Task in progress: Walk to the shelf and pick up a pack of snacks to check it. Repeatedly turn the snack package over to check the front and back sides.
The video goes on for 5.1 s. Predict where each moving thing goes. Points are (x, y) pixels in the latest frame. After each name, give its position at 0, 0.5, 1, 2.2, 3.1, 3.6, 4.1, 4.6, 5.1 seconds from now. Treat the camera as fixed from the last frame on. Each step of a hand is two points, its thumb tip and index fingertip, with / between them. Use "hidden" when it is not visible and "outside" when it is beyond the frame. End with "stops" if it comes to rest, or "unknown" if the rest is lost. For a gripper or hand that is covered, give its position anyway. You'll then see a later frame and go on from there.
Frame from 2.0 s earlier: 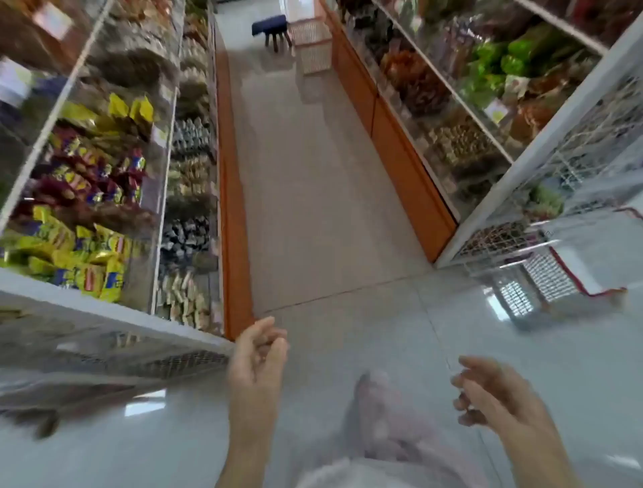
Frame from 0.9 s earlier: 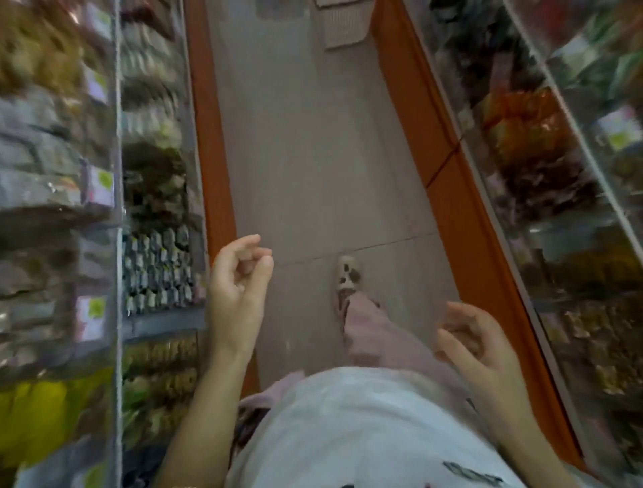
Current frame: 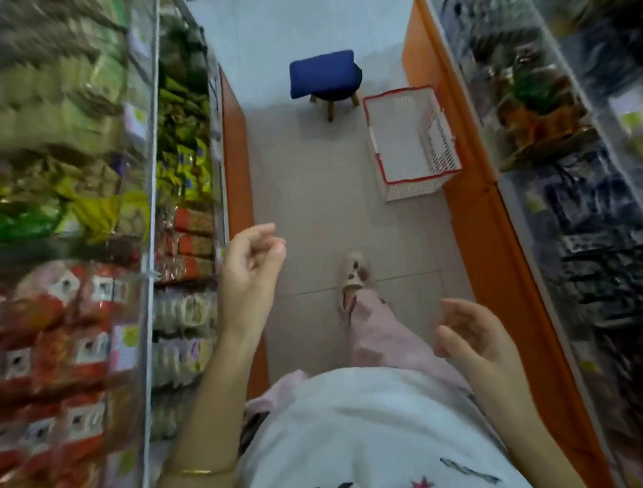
left hand: (280, 246)/(277, 225) outside outside outside outside outside outside outside outside
right hand: (432, 328)/(439, 303) outside outside outside outside outside outside outside outside

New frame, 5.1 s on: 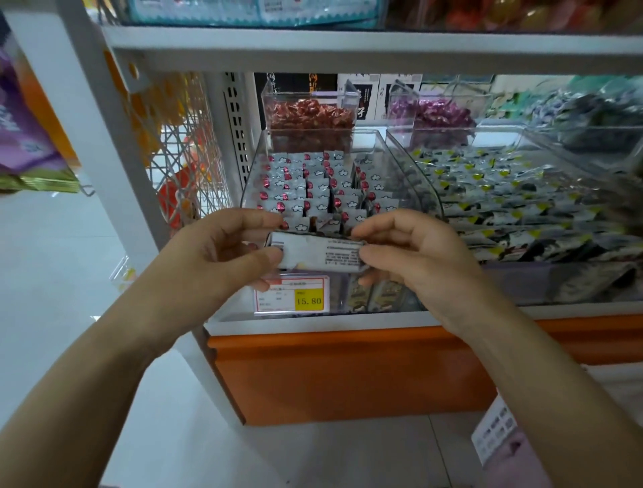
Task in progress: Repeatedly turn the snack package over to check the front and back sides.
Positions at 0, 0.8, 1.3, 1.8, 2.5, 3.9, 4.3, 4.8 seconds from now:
white and yellow cartoon snack bar: (316, 253) (326, 258) (311, 270) (326, 259) (305, 222) (264, 261) (264, 261) hidden
white and yellow cartoon snack bar: hidden hidden hidden hidden hidden (265, 237) (288, 201) (334, 211)
left hand: (277, 253)/(290, 222) (314, 239)/(306, 246) (291, 243)/(299, 251) (298, 254)/(309, 231) (282, 226)/(276, 196) (237, 212)/(244, 179) (248, 195)/(244, 173) (287, 195)/(295, 212)
right hand: (355, 249)/(353, 238) (348, 228)/(349, 239) (341, 240)/(340, 248) (355, 239)/(352, 243) (348, 225)/(340, 198) (254, 219)/(260, 219) (309, 162)/(305, 168) (384, 201)/(378, 202)

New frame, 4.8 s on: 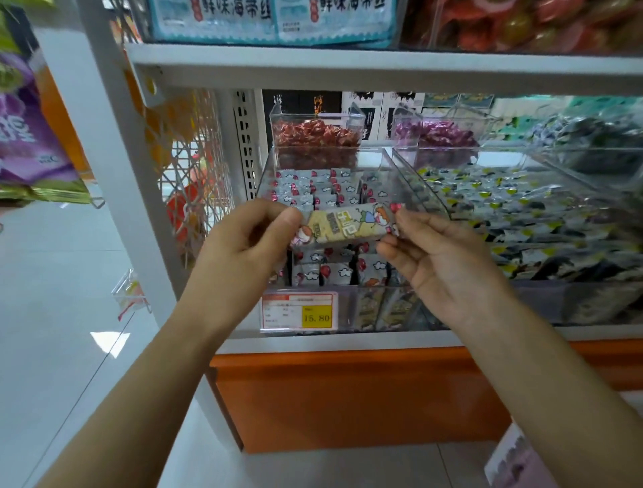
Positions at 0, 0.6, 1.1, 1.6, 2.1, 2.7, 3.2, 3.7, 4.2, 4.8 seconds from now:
white and yellow cartoon snack bar: (344, 225) (344, 220) (341, 225) (348, 244) (347, 267) (344, 262) (335, 230) (347, 223) (281, 239) (266, 261)
left hand: (296, 209)/(304, 226) (285, 223)/(297, 207) (290, 207)/(317, 210) (328, 250)/(333, 205) (324, 245)/(333, 245) (324, 257)/(333, 231) (293, 221)/(304, 206) (274, 269)/(272, 255) (277, 279)/(278, 276) (245, 248)/(243, 202)
right hand: (394, 216)/(389, 217) (394, 242)/(391, 221) (393, 230)/(389, 215) (372, 229)/(364, 222) (363, 237)/(359, 245) (367, 235)/(362, 250) (362, 244)/(355, 209) (365, 218)/(373, 186) (265, 233)/(281, 214) (260, 249)/(266, 256)

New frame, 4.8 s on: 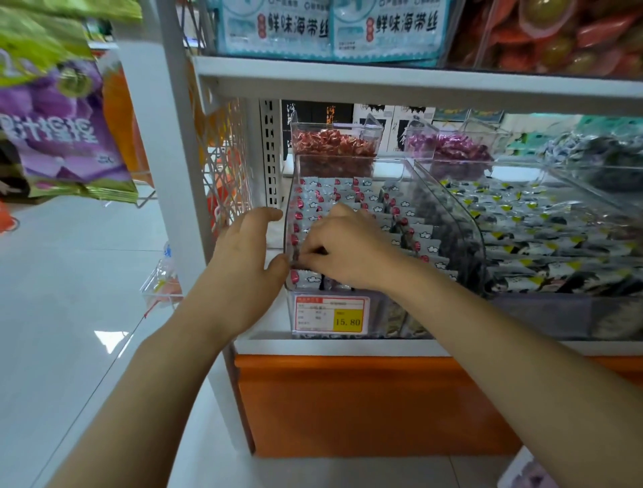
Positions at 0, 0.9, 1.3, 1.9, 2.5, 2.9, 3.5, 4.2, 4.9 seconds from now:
white and yellow cartoon snack bar: hidden (354, 190) (381, 230) (379, 225) (385, 229) (387, 240) (387, 262) (388, 255) (360, 206)
left hand: (281, 250)/(281, 206) (291, 213)/(298, 182) (325, 215)/(336, 209) (313, 213)/(330, 215) (336, 234)/(355, 201) (356, 238)/(354, 206) (367, 240)/(359, 255) (372, 248)/(372, 224) (300, 233)/(301, 220)
right hand: (294, 252)/(297, 259) (399, 159)/(396, 163) (429, 219)/(422, 224) (430, 236)/(426, 224) (427, 231)/(431, 217) (416, 232)/(409, 225) (411, 233)/(404, 245) (422, 231)/(414, 245) (384, 192)/(380, 185)

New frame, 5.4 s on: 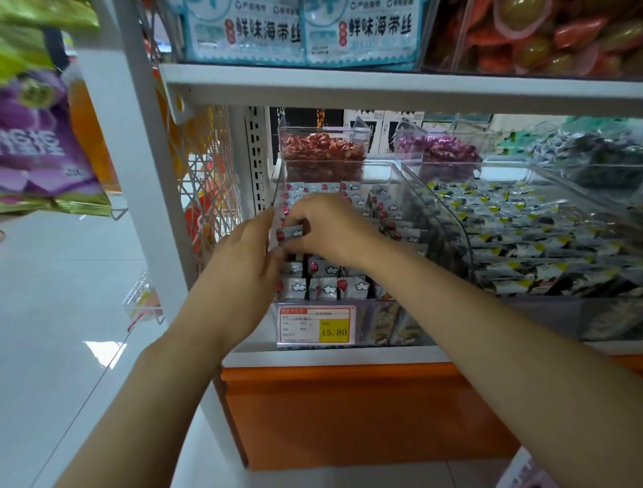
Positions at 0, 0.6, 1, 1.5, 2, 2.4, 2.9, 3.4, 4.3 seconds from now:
white and yellow cartoon snack bar: (291, 238) (291, 252) (291, 252) hidden hidden hidden hidden hidden hidden
white and yellow cartoon snack bar: hidden (290, 235) (309, 206) (370, 239) (359, 227) (364, 225) (365, 229) (368, 246) (360, 274)
left hand: (278, 242)/(277, 200) (270, 240)/(270, 200) (265, 226)/(264, 188) (323, 225)/(334, 223) (304, 212)/(328, 220) (312, 236)/(326, 229) (329, 238)/(330, 216) (337, 257)/(340, 210) (339, 245)/(328, 268)
right hand: (276, 244)/(283, 228) (277, 234)/(287, 232) (328, 163)/(330, 169) (420, 214)/(412, 222) (413, 241)/(400, 223) (421, 231)/(420, 220) (418, 228)/(417, 220) (401, 236)/(399, 224) (388, 245)/(389, 253)

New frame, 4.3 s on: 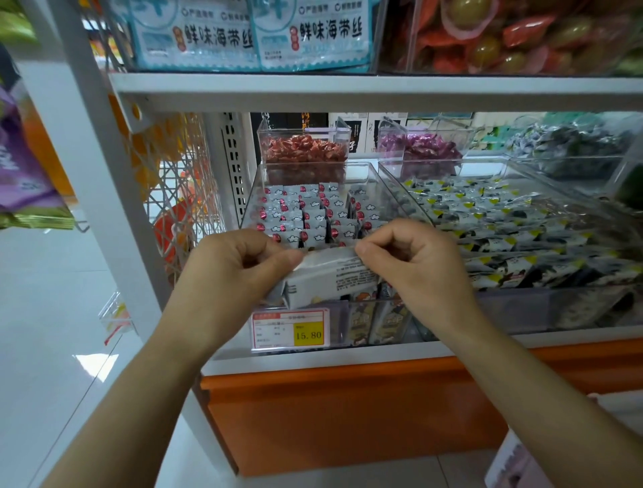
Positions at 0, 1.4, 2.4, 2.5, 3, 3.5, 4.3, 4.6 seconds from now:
white and yellow cartoon snack bar: (328, 277) (324, 199) hidden hidden hidden hidden hidden hidden
white and yellow cartoon snack bar: hidden hidden hidden (268, 221) (295, 183) (340, 238) (330, 232) (336, 231)
left hand: (302, 249)/(296, 272) (261, 247)/(257, 214) (278, 263)/(239, 204) (278, 262)/(240, 204) (252, 228)/(234, 183) (286, 232)/(301, 230) (278, 247)/(289, 222) (294, 261)/(304, 221)
right hand: (356, 246)/(356, 254) (342, 195)/(351, 177) (265, 203)/(262, 207) (260, 223)/(262, 220) (329, 150)/(326, 156) (388, 216)/(376, 222) (383, 224)/(375, 204) (373, 231)/(370, 213)

